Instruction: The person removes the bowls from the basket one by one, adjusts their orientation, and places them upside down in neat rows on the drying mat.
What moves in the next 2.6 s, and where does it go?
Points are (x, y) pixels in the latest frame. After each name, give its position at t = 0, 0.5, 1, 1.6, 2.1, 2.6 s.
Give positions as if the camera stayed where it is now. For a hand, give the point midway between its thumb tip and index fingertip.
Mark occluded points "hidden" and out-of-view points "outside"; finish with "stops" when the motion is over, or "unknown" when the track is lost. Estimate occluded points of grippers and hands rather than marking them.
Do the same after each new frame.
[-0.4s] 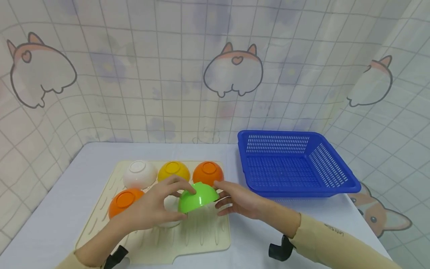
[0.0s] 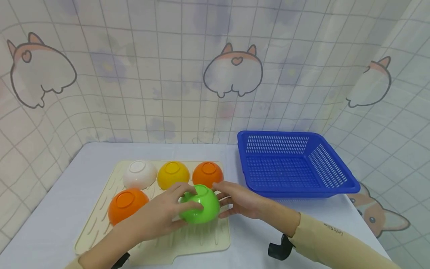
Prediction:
left hand: (196, 214) (197, 213) (202, 216) (205, 202) (204, 200) unknown

